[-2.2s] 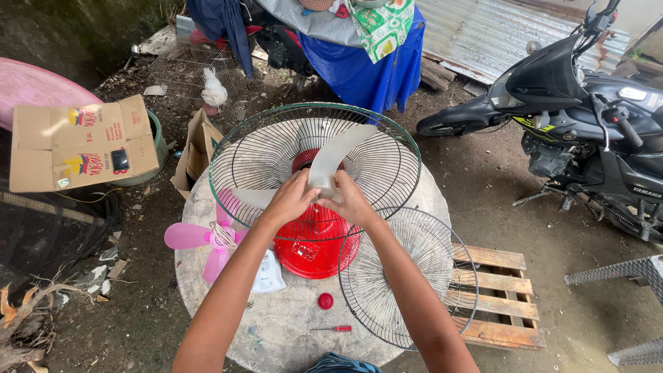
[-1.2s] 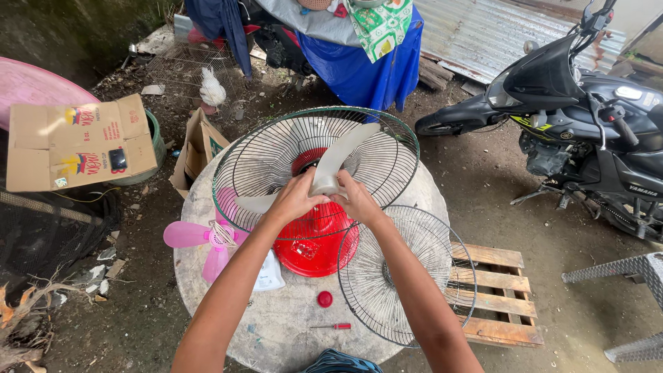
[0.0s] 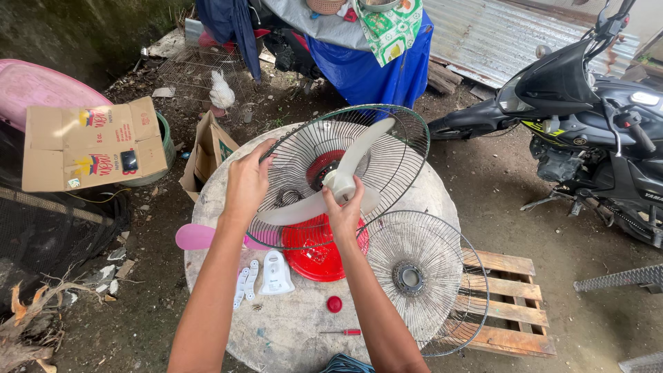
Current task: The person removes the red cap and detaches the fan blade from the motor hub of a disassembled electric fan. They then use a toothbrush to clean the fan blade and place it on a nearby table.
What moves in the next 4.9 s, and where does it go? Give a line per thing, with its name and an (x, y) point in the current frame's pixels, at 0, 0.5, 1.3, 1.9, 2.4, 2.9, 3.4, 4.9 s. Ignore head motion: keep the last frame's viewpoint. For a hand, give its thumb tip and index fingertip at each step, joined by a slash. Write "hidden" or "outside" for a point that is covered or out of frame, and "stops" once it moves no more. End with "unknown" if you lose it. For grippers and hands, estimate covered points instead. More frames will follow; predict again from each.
translucent white three-blade fan propeller: (340, 185) (340, 190) (338, 196) (336, 199) (363, 217) (394, 251) (400, 268) (348, 307)
left hand: (271, 159)/(274, 139) (271, 160)/(274, 143) (262, 171)/(264, 153) (263, 166)/(267, 149) (267, 160)/(266, 144) (264, 161)/(247, 134) (261, 186)/(237, 161) (346, 317)/(342, 294)
right hand: (320, 179)/(358, 165) (322, 195)/(351, 166) (317, 192)/(350, 172) (322, 205)/(348, 176) (345, 224)/(379, 197) (415, 271)/(398, 227) (451, 270)/(384, 244) (401, 288)/(417, 267)

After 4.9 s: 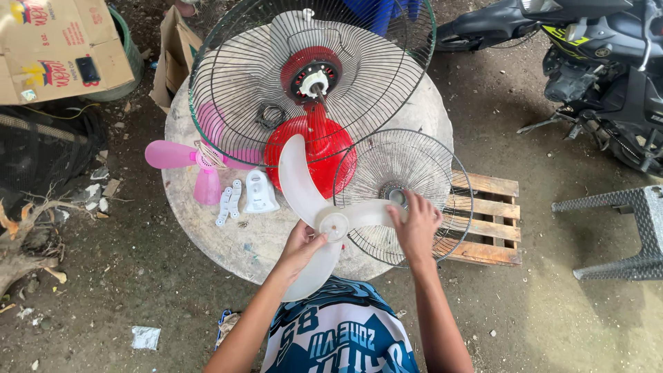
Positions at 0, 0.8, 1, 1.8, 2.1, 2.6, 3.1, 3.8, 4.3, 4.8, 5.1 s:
translucent white three-blade fan propeller: (333, 224) (327, 226) (313, 220) (351, 241) (385, 230) (416, 211) (412, 220) (382, 252) (383, 297) outside outside
left hand: (330, 233)/(327, 212) (324, 233)/(320, 211) (312, 225)/(307, 207) (349, 235)/(340, 220) (361, 246)/(357, 206) (362, 243)/(344, 214) (356, 230)/(356, 210) (350, 253)/(338, 242) (348, 286)/(335, 276) (375, 363)/(365, 342) outside
right hand: (386, 206)/(404, 186) (341, 239)/(339, 203) (375, 209)/(386, 179) (369, 244)/(366, 237) (404, 235)/(399, 237) (429, 225)/(427, 229) (426, 235)/(423, 236) (401, 258)/(404, 259) (397, 363)/(435, 367) outside outside

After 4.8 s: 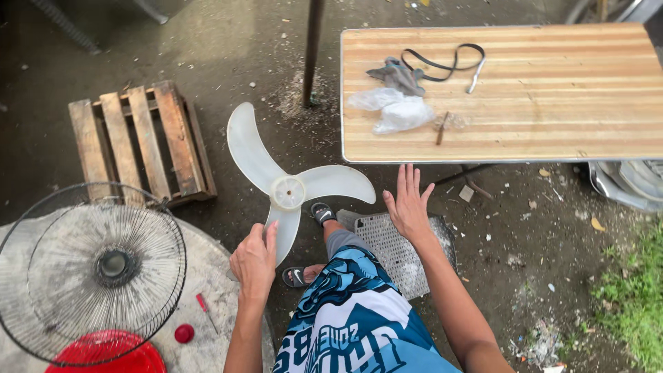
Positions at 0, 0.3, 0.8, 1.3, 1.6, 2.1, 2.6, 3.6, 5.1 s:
translucent white three-blade fan propeller: (288, 192) (327, 162) (348, 119) (344, 120) (342, 121) (297, 139) (205, 260) (119, 279) (106, 284)
small round red cap: (184, 333) (184, 333) (184, 333) (184, 333) (184, 333) (184, 333) (184, 333) (184, 333) (158, 357)
white and blue toothbrush: (477, 74) (477, 74) (477, 74) (477, 74) (476, 81) (411, 91) (208, 138) (151, 230) outside
left hand: (273, 225)/(264, 238) (304, 190)/(290, 201) (322, 140)/(310, 148) (322, 137)/(311, 143) (321, 138)/(310, 144) (284, 172)/(277, 183) (234, 284)/(239, 296) (173, 342)/(157, 358) outside/(136, 364)
right hand: (383, 190)/(404, 163) (423, 182)/(447, 163) (435, 129)/(458, 117) (439, 100)/(455, 91) (447, 103)/(459, 97) (412, 91)/(419, 84) (226, 139)/(214, 132) (149, 243)/(153, 242) (171, 316)/(142, 343)

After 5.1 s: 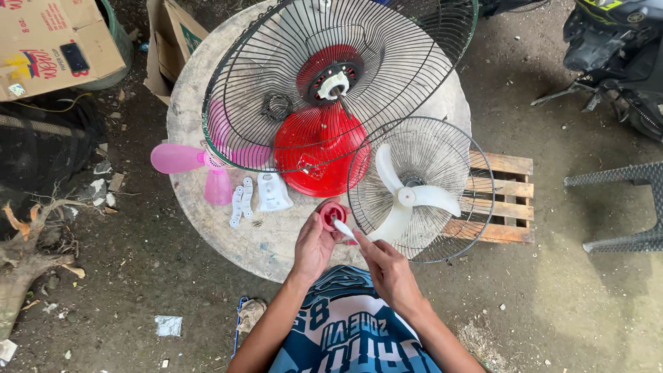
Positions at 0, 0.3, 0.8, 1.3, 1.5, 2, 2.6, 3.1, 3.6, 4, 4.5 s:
small round red cap: (333, 217) (334, 215) (341, 225) (345, 231) (343, 231) (339, 237) (348, 234) (348, 236) (348, 240) (328, 229) (343, 229)
white and blue toothbrush: (353, 237) (350, 241) (357, 238) (353, 249) (350, 250) (357, 250) (362, 255) (381, 245) (373, 233) (379, 243) (370, 242)
left hand: (317, 217)/(337, 203) (319, 216)/(339, 202) (323, 223)/(343, 207) (328, 230)/(349, 214) (326, 232)/(347, 217) (320, 233)/(343, 219) (328, 227)/(353, 215) (329, 229)/(354, 216) (328, 231)/(352, 218) (311, 225)/(332, 209) (324, 222)/(346, 208)
right hand: (367, 254)/(357, 228) (365, 258)/(353, 234) (370, 259)/(359, 231) (370, 263)/(360, 235) (367, 262)/(358, 236) (375, 273)/(360, 244) (386, 266)/(371, 244) (385, 247)/(385, 239) (380, 238)/(381, 230) (380, 243)/(380, 235) (370, 247)/(370, 242)

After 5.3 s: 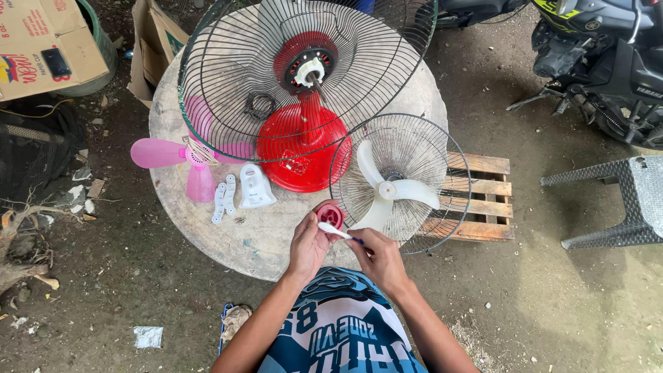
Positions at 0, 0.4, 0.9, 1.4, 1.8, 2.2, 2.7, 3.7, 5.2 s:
translucent white three-blade fan propeller: (387, 191) (387, 191) (387, 190) (415, 201) (408, 211) (380, 213) (339, 218) (322, 218) (317, 210)
small round red cap: (329, 217) (334, 217) (335, 218) (352, 210) (314, 215) (308, 211) (308, 211) hidden hidden
white and blue toothbrush: (348, 237) (394, 203) (397, 209) (431, 235) (431, 240) (416, 228) (388, 213) (359, 227) (343, 231)
left hand: (312, 214)/(335, 203) (318, 210)/(338, 201) (345, 212)/(341, 202) (368, 203)/(352, 187) (327, 216)/(306, 185) (358, 244)/(349, 192) (349, 244)/(347, 207) (302, 232)/(321, 202) (304, 221)/(316, 196)
right hand: (355, 234)/(355, 228) (387, 198)/(389, 202) (372, 196)/(377, 202) (415, 214)/(412, 217) (411, 226)/(409, 228) (399, 228)/(398, 233) (391, 223)/(379, 223) (366, 233)/(374, 234) (349, 241)/(356, 239)

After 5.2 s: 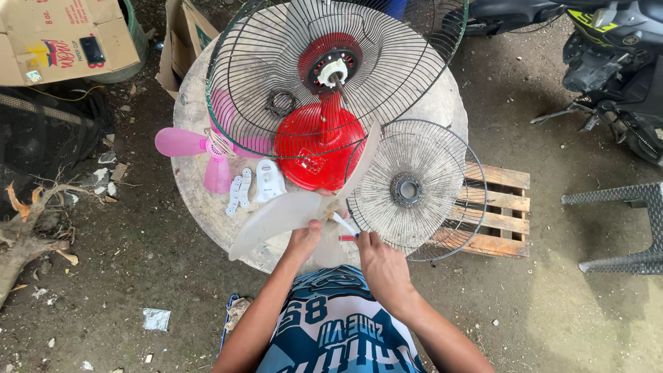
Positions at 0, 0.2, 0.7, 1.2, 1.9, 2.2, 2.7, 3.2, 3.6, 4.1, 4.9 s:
translucent white three-blade fan propeller: (329, 210) (329, 209) (333, 208) (335, 206) (335, 213) (341, 218) (339, 212) (331, 214) (330, 212) (333, 208) (325, 206)
white and blue toothbrush: (353, 233) (371, 237) (357, 232) (354, 228) (360, 235) (367, 227) (367, 227) (353, 231) (345, 235) (346, 236) (359, 229)
left hand: (315, 220)/(329, 196) (308, 221)/(326, 193) (309, 214)/(329, 188) (321, 220)/(334, 191) (312, 218)/(333, 193) (320, 223)/(341, 200) (318, 220)/(338, 194) (305, 220)/(328, 196) (301, 217)/(326, 195) (307, 218)/(334, 192) (292, 208)/(328, 190)
right hand: (359, 243)/(366, 242) (381, 251)/(386, 250) (365, 242)/(371, 241) (363, 239)/(368, 235) (368, 241)/(376, 242) (374, 234)/(383, 238) (379, 244)/(368, 231) (374, 250)/(360, 230) (364, 251)/(355, 237) (353, 248)/(349, 237) (374, 245)/(371, 233)

